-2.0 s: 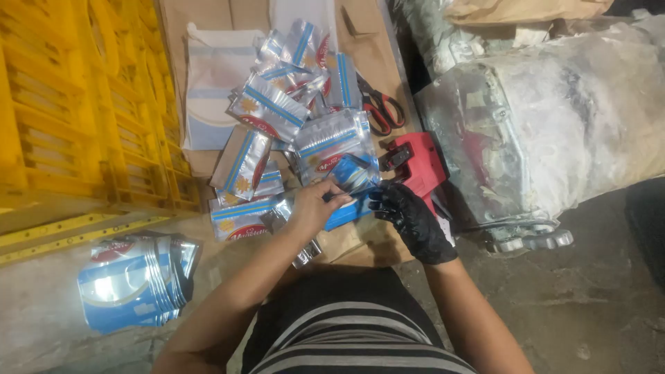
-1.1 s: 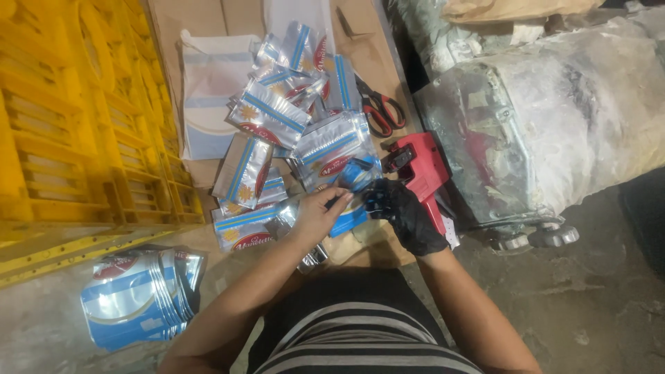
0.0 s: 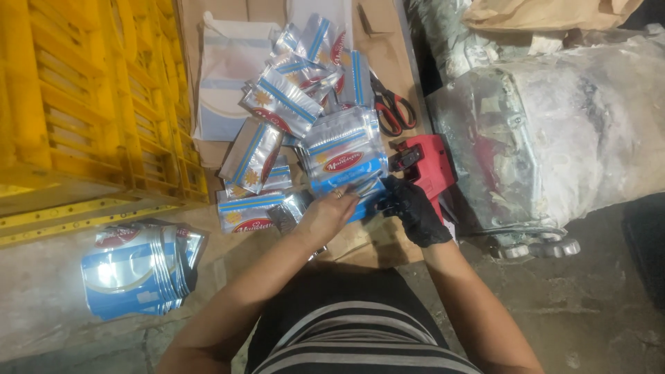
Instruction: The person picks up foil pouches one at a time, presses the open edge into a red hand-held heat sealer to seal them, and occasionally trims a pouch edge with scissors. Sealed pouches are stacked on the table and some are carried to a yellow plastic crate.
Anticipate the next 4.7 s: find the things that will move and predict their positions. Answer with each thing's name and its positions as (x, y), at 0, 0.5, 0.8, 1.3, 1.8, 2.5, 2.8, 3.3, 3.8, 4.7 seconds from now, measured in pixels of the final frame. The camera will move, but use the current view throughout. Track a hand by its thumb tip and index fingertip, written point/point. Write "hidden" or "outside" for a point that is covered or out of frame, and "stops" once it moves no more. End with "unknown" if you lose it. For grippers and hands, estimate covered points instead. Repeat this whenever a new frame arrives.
bunch of blue and silver foil pouches: (348, 175) (351, 171) (354, 175) (354, 201) (349, 242) (357, 262) (358, 255) (364, 245) (358, 236) (310, 183)
left hand: (356, 204)/(355, 195) (343, 209)/(361, 191) (339, 227)/(319, 214) (343, 214)/(346, 191) (308, 253)/(324, 240) (313, 252)/(315, 239) (315, 247)/(319, 238) (324, 245)/(328, 238) (315, 227)/(309, 219) (276, 194)/(281, 193)
right hand: (391, 181)/(379, 186) (390, 155)/(360, 170) (381, 182)/(374, 162) (402, 204)/(398, 187) (387, 252)/(388, 234) (395, 253)/(390, 225) (400, 252)/(395, 228) (402, 243)/(401, 221) (395, 230)/(393, 202) (400, 137)/(401, 133)

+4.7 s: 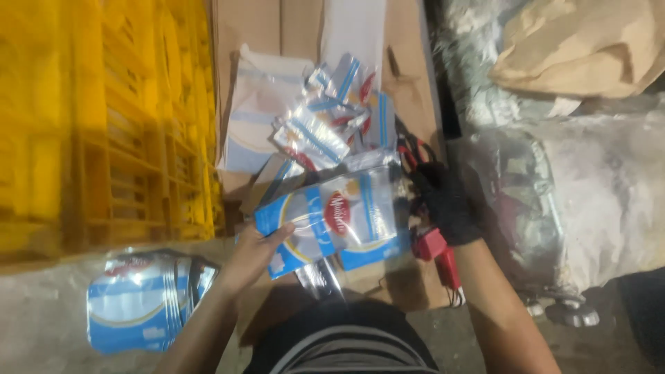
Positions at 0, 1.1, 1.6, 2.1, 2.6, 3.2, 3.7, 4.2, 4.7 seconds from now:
red and black scissors: (410, 149) (443, 139) (376, 241) (373, 242) (373, 242) (373, 245) stops
bunch of blue and silver foil pouches: (325, 218) (285, 168) (314, 183) (313, 185) (314, 186) (317, 189) (323, 192) (327, 196) (328, 201)
left hand: (290, 227)/(294, 225) (255, 195)/(246, 182) (277, 207)/(275, 196) (276, 210)/(277, 201) (276, 211)/(277, 205) (278, 213)/(279, 204) (284, 214)/(286, 205) (288, 218)/(291, 208) (290, 222)/(292, 219)
right hand: (415, 178)/(415, 173) (445, 157)/(448, 157) (384, 248)/(361, 246) (383, 247)/(363, 251) (383, 254)/(364, 245) (383, 259)/(364, 256) (382, 259)/(365, 261) (382, 259)/(364, 257) (375, 263)/(360, 262)

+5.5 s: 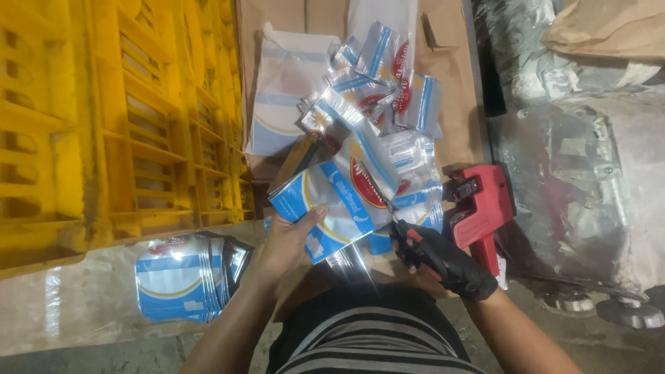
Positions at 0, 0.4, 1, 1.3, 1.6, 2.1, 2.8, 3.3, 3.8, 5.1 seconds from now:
red and black scissors: (404, 231) (413, 233) (417, 244) (423, 244) (426, 250) (424, 245) (428, 249) (429, 254) (430, 253) (418, 231)
bunch of blue and silver foil pouches: (345, 194) (359, 195) (365, 211) (370, 217) (374, 222) (378, 225) (382, 227) (384, 240) (384, 251) (351, 260)
left hand: (321, 211)/(324, 204) (310, 200)/(271, 162) (349, 213)/(365, 168) (357, 222)/(380, 173) (360, 228)/(386, 178) (365, 232)/(389, 179) (368, 221)/(388, 181) (375, 232)/(399, 193) (376, 240)/(396, 203) (364, 219)/(376, 189)
right hand: (411, 234)/(392, 242) (417, 238)/(401, 244) (425, 256)/(405, 248) (433, 266)/(412, 247) (438, 266)/(431, 268) (445, 252)/(434, 218) (439, 259)/(418, 244) (432, 268)/(432, 233) (433, 257)/(437, 212) (432, 262)/(411, 233)

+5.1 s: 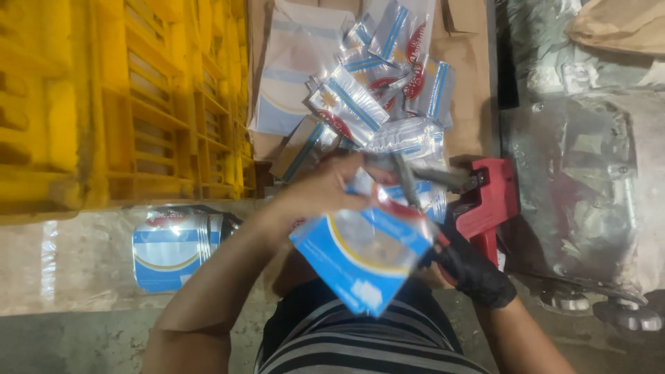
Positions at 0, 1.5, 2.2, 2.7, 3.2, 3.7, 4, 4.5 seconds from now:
red and black scissors: (426, 223) (438, 145) (448, 104) (455, 110) stops
bunch of blue and silver foil pouches: (362, 244) (168, 260) (162, 249) stops
bunch of blue and silver foil pouches: (414, 171) (414, 171) (414, 171) (402, 176) (384, 181) (391, 185) (394, 175) (391, 176)
bunch of silver pouch top strips: (421, 175) (350, 149) stops
left hand: (375, 206)/(390, 177) (192, 220)/(138, 205) (300, 239)/(295, 220) (382, 204)/(358, 170) (357, 188)/(348, 188) (367, 192)/(367, 193) (358, 191)/(350, 187) (351, 192)/(347, 189)
right hand: (438, 254)/(417, 225) (441, 162)/(444, 174) (453, 125)/(456, 123) (450, 219)/(455, 212) (439, 216)/(438, 204) (439, 203)/(428, 186) (435, 173)/(432, 157) (418, 188)/(416, 178)

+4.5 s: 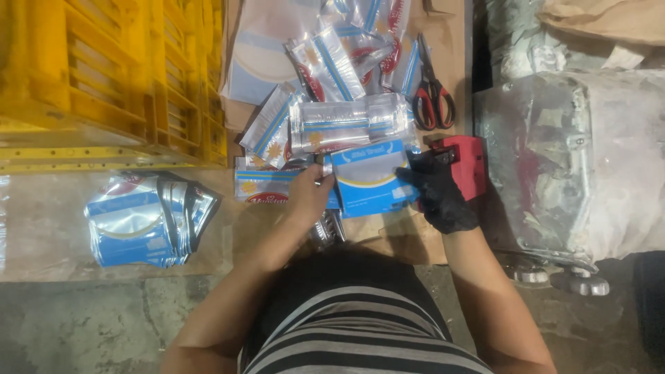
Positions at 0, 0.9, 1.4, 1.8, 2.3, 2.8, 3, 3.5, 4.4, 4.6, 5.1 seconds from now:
red and black scissors: (430, 93) (430, 93) (430, 93) (430, 93) (430, 93) (430, 93) (430, 93) (430, 93) (430, 93) (430, 93) (452, 83)
bunch of blue and silver foil pouches: (371, 164) (368, 165) (367, 166) (377, 195) (357, 213) (359, 216) (363, 214) (369, 220) (376, 215) (364, 212) (329, 145)
left hand: (331, 176)/(327, 174) (349, 174)/(341, 157) (363, 185)/(369, 173) (327, 214)/(337, 203) (315, 227)/(323, 214) (309, 214)/(322, 193) (308, 211)/(314, 203) (319, 213)/(323, 191) (328, 211)/(329, 212) (320, 209)/(319, 212) (292, 161)/(296, 158)
right hand: (397, 171)/(395, 161) (397, 167)/(400, 158) (379, 184)/(375, 158) (433, 201)/(430, 182) (376, 223)/(383, 196) (393, 223)/(398, 187) (397, 217)/(398, 197) (404, 225)/(402, 200) (411, 217)/(410, 198) (410, 219)/(399, 205) (438, 99)/(446, 109)

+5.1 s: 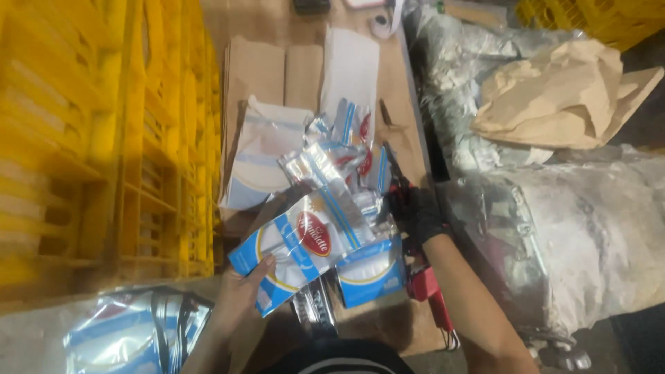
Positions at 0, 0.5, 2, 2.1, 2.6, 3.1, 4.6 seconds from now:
red and black scissors: (398, 182) (406, 178) (360, 268) (359, 269) (360, 275) stops
bunch of blue and silver foil pouches: (303, 241) (281, 214) (308, 221) (308, 222) (308, 223) (312, 229) (322, 252)
left hand: (270, 262)/(274, 258) (254, 243)/(251, 231) (272, 251)/(278, 245) (272, 251)/(276, 247) (270, 251)/(275, 249) (275, 256)/(278, 246) (290, 271)/(294, 260)
right hand: (390, 193)/(398, 199) (408, 194)/(414, 191) (383, 280)/(359, 274) (385, 283)/(361, 274) (377, 295)/(358, 295) (377, 287)/(358, 300) (367, 289)/(353, 296)

